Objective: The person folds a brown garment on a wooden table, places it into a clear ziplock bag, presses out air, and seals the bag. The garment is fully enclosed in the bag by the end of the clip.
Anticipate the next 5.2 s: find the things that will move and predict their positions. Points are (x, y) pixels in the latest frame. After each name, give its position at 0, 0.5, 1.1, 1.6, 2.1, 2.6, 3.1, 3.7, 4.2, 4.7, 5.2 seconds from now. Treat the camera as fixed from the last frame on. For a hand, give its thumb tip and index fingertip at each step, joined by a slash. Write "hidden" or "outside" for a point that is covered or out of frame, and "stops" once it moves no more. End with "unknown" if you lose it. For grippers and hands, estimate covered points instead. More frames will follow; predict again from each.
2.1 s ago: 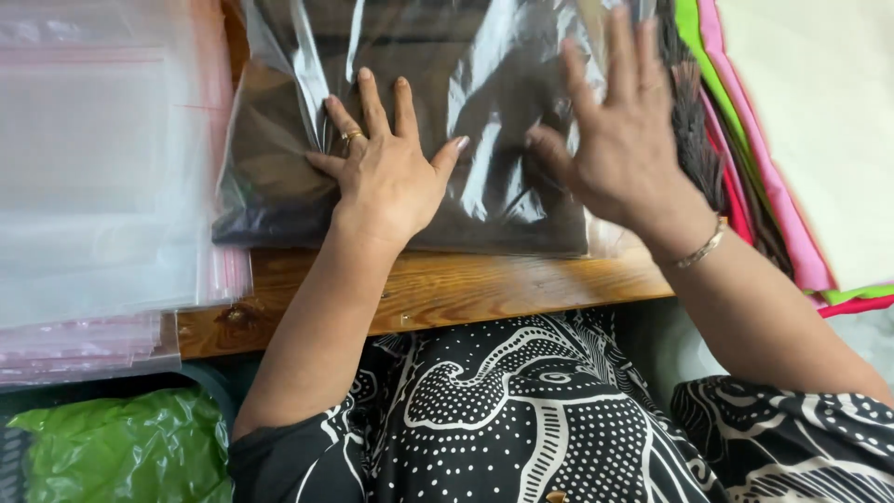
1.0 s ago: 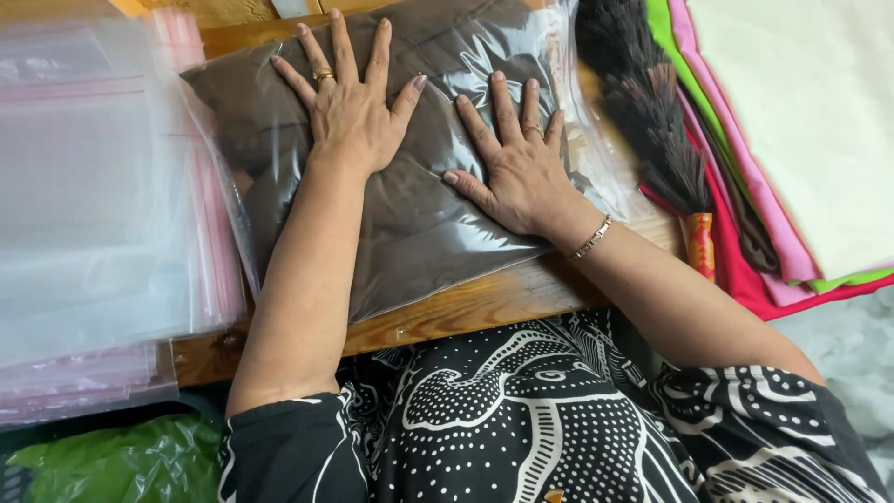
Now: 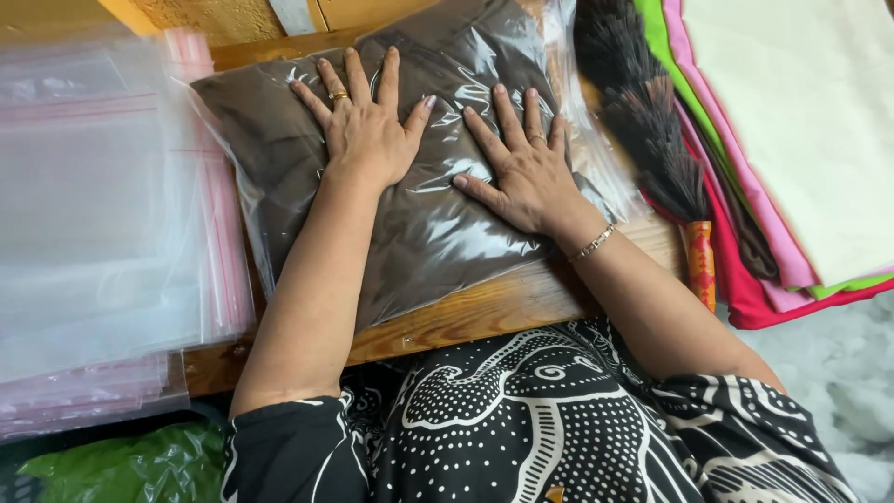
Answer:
clear ziplock bag with brown garment: (412, 168) (417, 157) (418, 165) (417, 159) (474, 159) (475, 169) (468, 193) (465, 195) (472, 183) (465, 186) (461, 199)
left hand: (429, 97)/(389, 48) (448, 96)/(398, 24) (380, 81)/(313, 41) (381, 80)/(326, 72) (409, 80)/(354, 115) (427, 151)/(400, 92) (399, 138)/(355, 128) (431, 117)/(412, 78) (444, 116)/(423, 75) (439, 117)/(413, 72) (431, 104)/(391, 42)
right hand: (456, 179)/(465, 108) (467, 97)/(502, 27) (441, 101)/(461, 39) (509, 148)/(558, 128) (560, 44)/(579, 18) (455, 191)/(482, 127) (494, 251)/(486, 169) (473, 164)/(492, 106) (491, 134)/(516, 77) (485, 139)/(510, 81) (486, 159)/(503, 100)

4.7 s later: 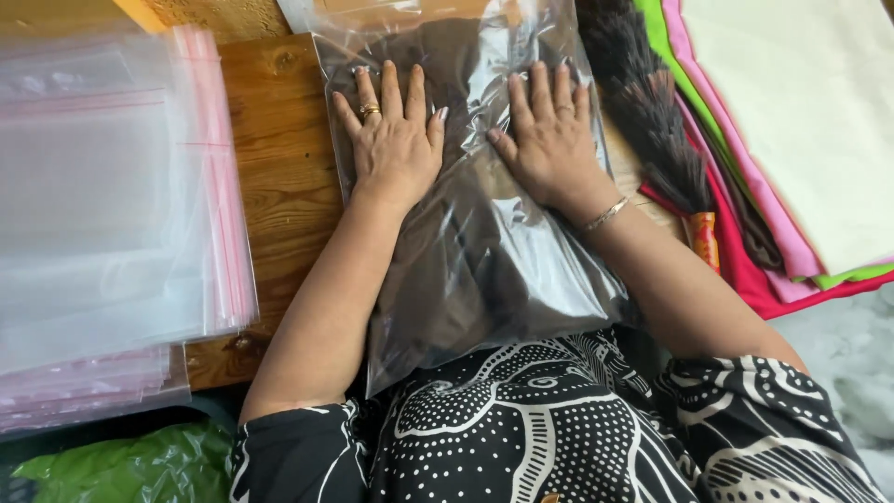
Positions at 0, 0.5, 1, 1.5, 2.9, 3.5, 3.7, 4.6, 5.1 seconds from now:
clear ziplock bag with brown garment: (468, 179) (465, 191) (473, 190) (468, 195) (488, 144) (479, 164) (474, 165) (495, 173) (481, 202)
left hand: (442, 110)/(416, 67) (434, 97)/(395, 35) (437, 120)/(418, 58) (431, 104)/(407, 54) (425, 121)/(350, 36) (463, 190)/(448, 130) (477, 200)/(437, 137) (447, 114)/(432, 94) (460, 129)/(443, 83)
right hand: (487, 131)/(511, 75) (489, 150)/(505, 93) (446, 114)/(453, 57) (439, 141)/(444, 84) (513, 137)/(547, 62) (474, 217)/(478, 152) (540, 172)/(546, 124) (561, 111)/(564, 71) (495, 124)/(502, 78)

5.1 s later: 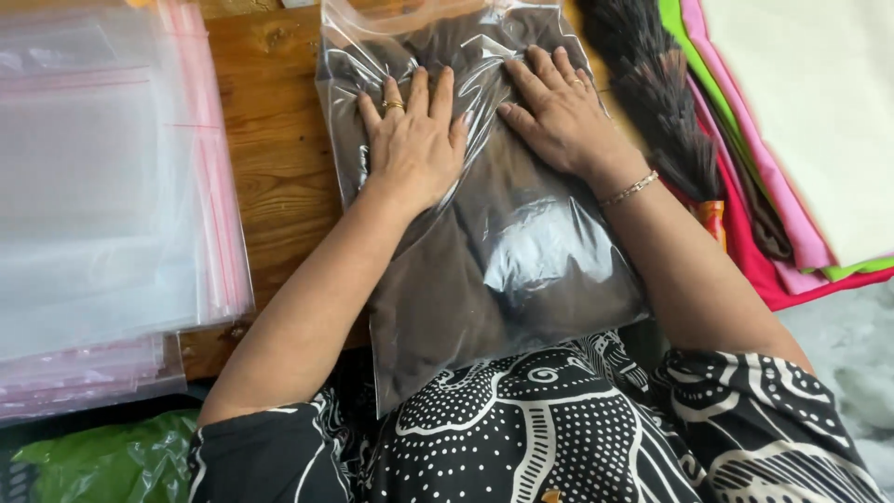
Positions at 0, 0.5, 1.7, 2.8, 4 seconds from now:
clear ziplock bag with brown garment: (482, 189) (469, 190) (394, 131) (412, 150) (400, 134)
left hand: (460, 113)/(442, 64) (467, 118)/(437, 63) (384, 140)/(323, 62) (436, 136)/(407, 64) (495, 109)/(465, 47)
right hand: (497, 107)/(505, 57) (481, 143)/(492, 83) (518, 135)/(527, 89) (469, 134)/(484, 73) (634, 74)/(607, 149)

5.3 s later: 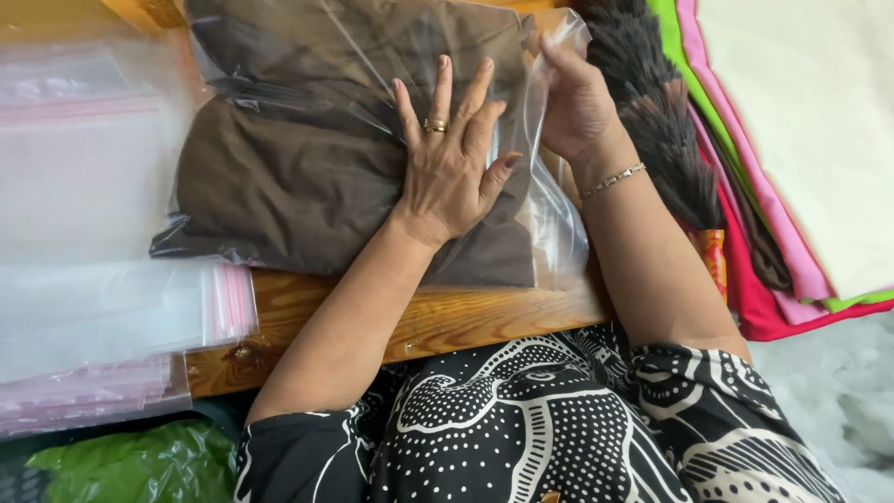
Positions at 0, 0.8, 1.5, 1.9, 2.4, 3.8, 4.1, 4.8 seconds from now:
clear ziplock bag with brown garment: (374, 147) (429, 130) (436, 124) (435, 164) (430, 160) (437, 154) (450, 199) (448, 194)
left hand: (519, 159)/(504, 112) (460, 131)/(431, 97) (457, 124)/(429, 78) (456, 164)/(409, 173) (420, 79)/(395, 34) (436, 78)/(411, 39) (437, 129)/(412, 78) (450, 102)/(423, 54)
right hand: (541, 47)/(522, 44) (607, 60)/(674, 14) (477, 171)/(494, 109) (555, 154)/(562, 122) (448, 93)/(469, 34) (459, 95)/(482, 39) (481, 124)/(495, 84) (478, 73)/(498, 30)

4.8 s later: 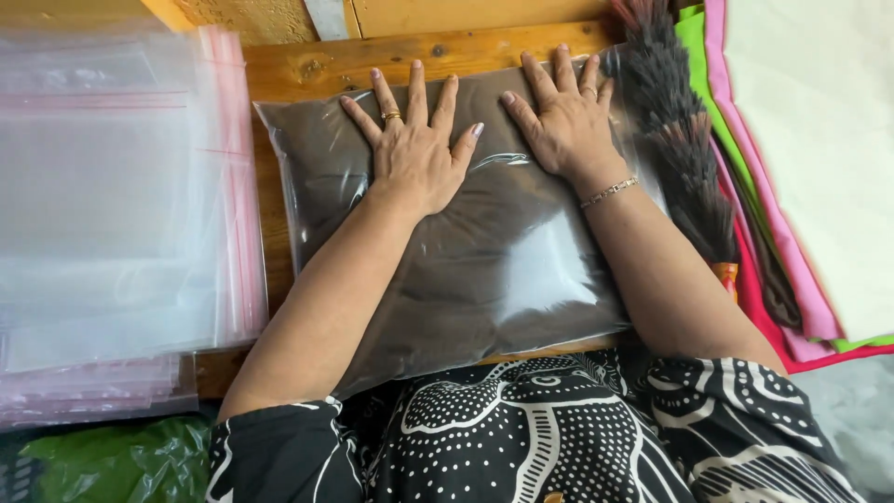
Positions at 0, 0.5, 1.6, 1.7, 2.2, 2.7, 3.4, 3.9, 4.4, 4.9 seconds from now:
clear ziplock bag with brown garment: (468, 212) (465, 225) (487, 183) (483, 182) (494, 161) (493, 169) (435, 172) stops
left hand: (476, 122)/(451, 72) (482, 142)/(460, 85) (419, 90)/(391, 10) (444, 131)/(417, 60) (451, 155)/(425, 101) (448, 165)/(427, 109) (572, 154)/(569, 89) (578, 150)/(574, 85) (577, 154)/(572, 88) (578, 152)/(580, 84)

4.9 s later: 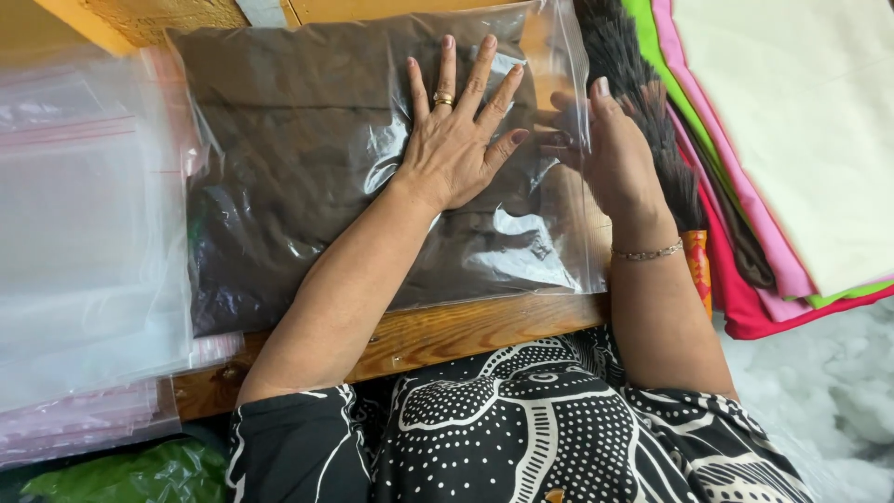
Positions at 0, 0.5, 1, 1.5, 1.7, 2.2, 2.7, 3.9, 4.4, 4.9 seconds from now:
clear ziplock bag with brown garment: (384, 168) (375, 168) (373, 167) (373, 168) (375, 168) (372, 167) (374, 174) (379, 196) (376, 201) (374, 206)
left hand: (526, 133)/(522, 65) (535, 139)/(524, 77) (533, 148)/(523, 86) (539, 156)/(517, 89) (540, 154)/(517, 87) (544, 156)/(515, 86) (548, 165)/(519, 96) (525, 37)/(536, 14) (530, 27)/(524, 40) (542, 33)/(532, 45)
right hand: (598, 84)/(550, 98) (586, 84)/(504, 94) (554, 176)/(545, 155) (549, 251)/(548, 221) (564, 254)/(558, 249) (574, 257)/(585, 239) (556, 266)/(582, 238) (519, 135)/(529, 141) (548, 132)/(552, 140) (543, 137)/(554, 147)

